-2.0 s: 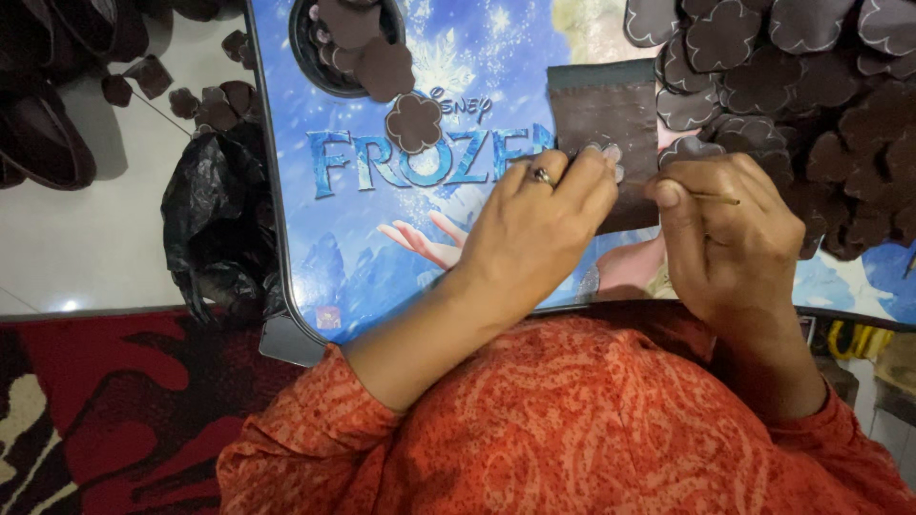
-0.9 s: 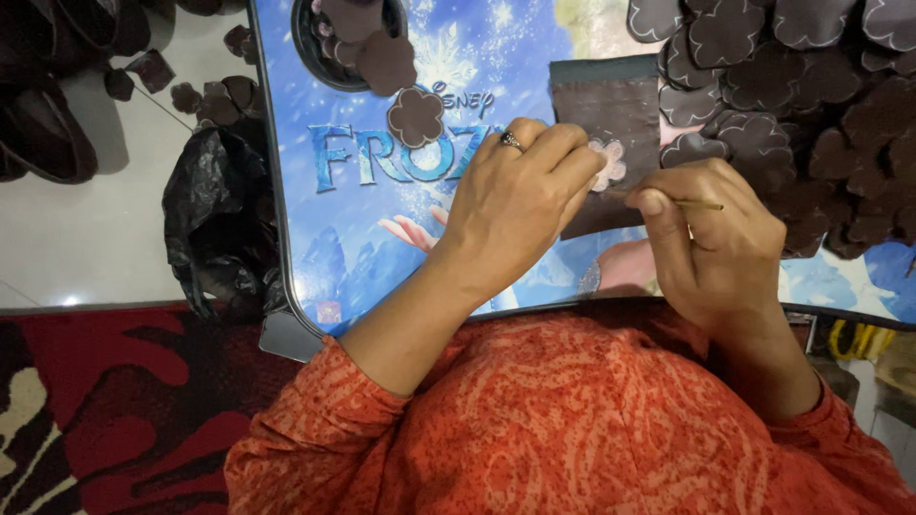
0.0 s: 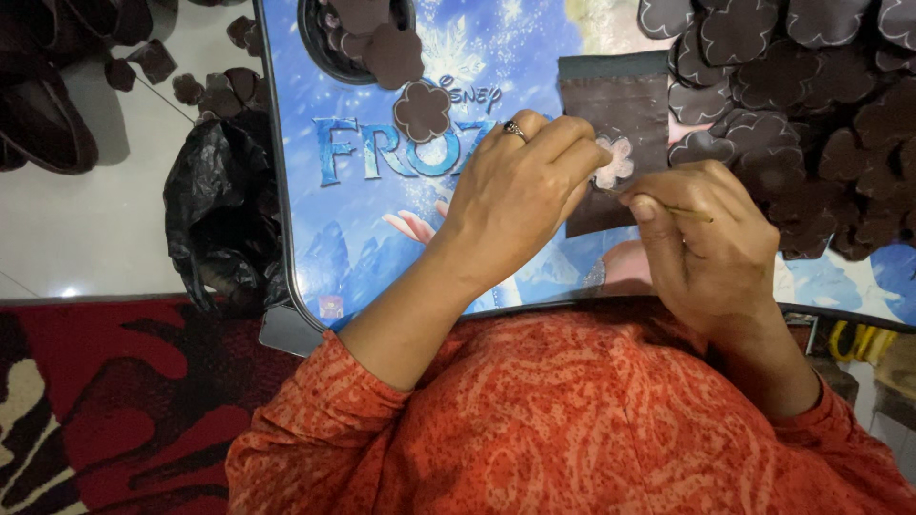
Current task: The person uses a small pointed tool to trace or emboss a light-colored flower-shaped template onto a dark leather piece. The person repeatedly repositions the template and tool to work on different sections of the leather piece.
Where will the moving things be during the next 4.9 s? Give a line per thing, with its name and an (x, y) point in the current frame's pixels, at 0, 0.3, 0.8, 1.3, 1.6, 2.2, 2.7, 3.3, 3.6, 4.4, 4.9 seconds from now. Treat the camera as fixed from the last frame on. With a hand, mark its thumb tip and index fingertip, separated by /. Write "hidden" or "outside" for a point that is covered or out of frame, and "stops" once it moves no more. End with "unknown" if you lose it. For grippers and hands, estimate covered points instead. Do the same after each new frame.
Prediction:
thin gold pointed tool: (670, 209) (699, 195) (658, 166) (625, 142) (636, 143) (660, 146) (683, 149) (636, 199) (663, 181) (656, 116) (633, 121)
pale pink flower template: (611, 162) (610, 161) (603, 160) (566, 102) (575, 104) (620, 171) hidden hidden hidden (603, 145) (596, 150)
dark leather flower piece: (624, 180) (623, 180) (603, 171) (595, 154) hidden hidden hidden hidden hidden hidden hidden
dark leather flower piece: (421, 110) (421, 110) (421, 110) (421, 110) (421, 110) (421, 110) (453, 109) (494, 107) (591, 137) (596, 148) (589, 152)
left hand: (586, 173)/(598, 159) (581, 174)/(594, 160) (597, 175)/(591, 136) (556, 103)/(546, 91) (565, 107)/(558, 95) (611, 176)/(615, 158) (509, 86)/(489, 57) (484, 106)/(486, 89) (571, 128)/(570, 106) (576, 181)/(577, 123) (570, 175)/(577, 127)
right hand: (637, 191)/(637, 191) (679, 183)/(686, 191) (719, 186)/(689, 163) (599, 180)/(625, 135) (658, 153)/(678, 126) (628, 160)/(642, 145) (651, 159)/(654, 144) (612, 201)/(617, 177) (639, 190)/(654, 169) (625, 136)/(632, 106) (620, 139)/(621, 107)

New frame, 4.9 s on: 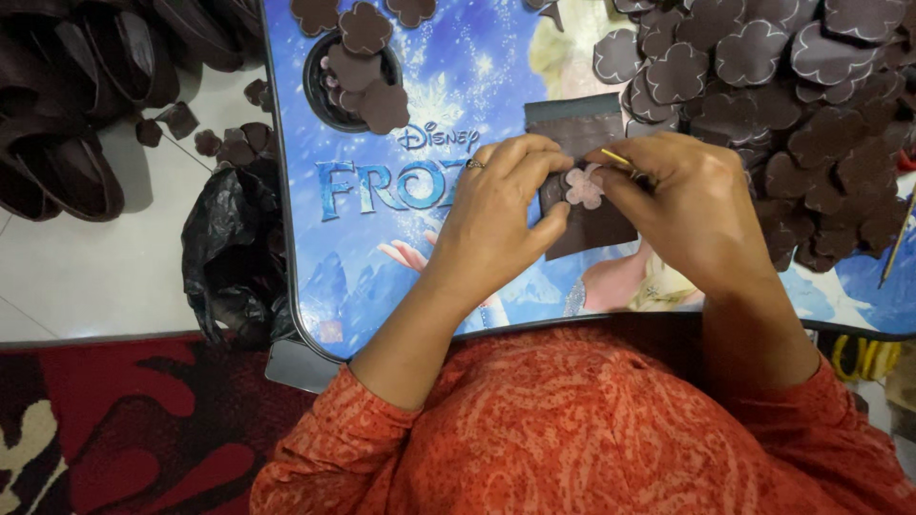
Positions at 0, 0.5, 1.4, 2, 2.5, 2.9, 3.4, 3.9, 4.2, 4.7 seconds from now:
thin gold pointed tool: (617, 159) (605, 164) (628, 205) (634, 209) (632, 218) (630, 218) (686, 221) (640, 215) stops
pale pink flower template: (584, 186) (584, 190) (584, 194) (585, 199) (584, 206) (585, 207) (586, 201) (595, 197) stops
dark leather flower piece: (575, 189) (575, 191) (576, 197) (577, 200) (577, 206) (579, 203) (582, 201) (589, 198) stops
left hand: (561, 210)/(564, 166) (552, 208)/(559, 171) (572, 213)/(566, 179) (569, 216)/(565, 183) (569, 224)/(565, 191) (571, 231)/(588, 201) (574, 250)/(590, 211) (591, 253)/(593, 224) stops
right hand: (607, 176)/(605, 147) (599, 175)/(597, 151) (609, 213)/(614, 187) (612, 213)/(618, 191) (609, 218)/(612, 197) (608, 217)/(614, 197) (714, 212)/(685, 206) (622, 208)/(612, 208) (622, 204)/(614, 207) (615, 196)/(610, 202)

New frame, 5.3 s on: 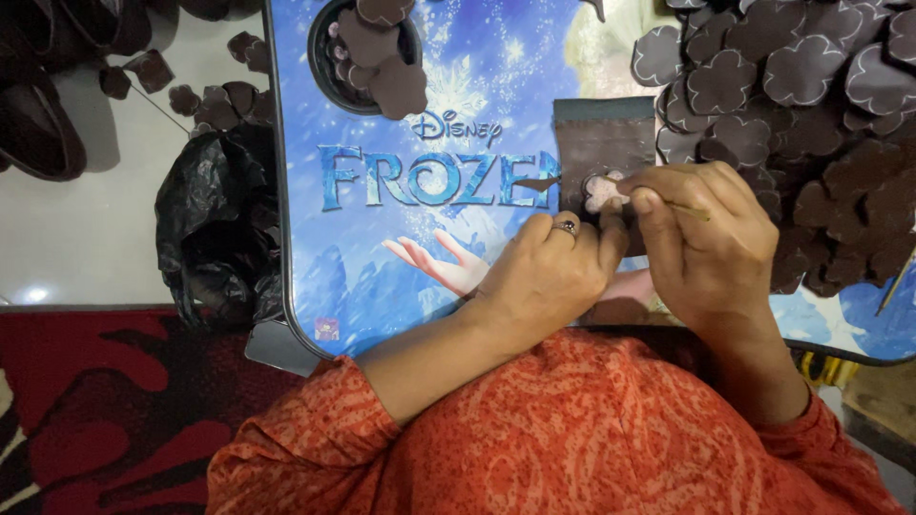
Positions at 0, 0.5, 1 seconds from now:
thin gold pointed tool: (661, 200) (684, 200) (684, 190)
right hand: (636, 181)/(633, 187) (658, 185)/(653, 192) (658, 175)/(655, 184)

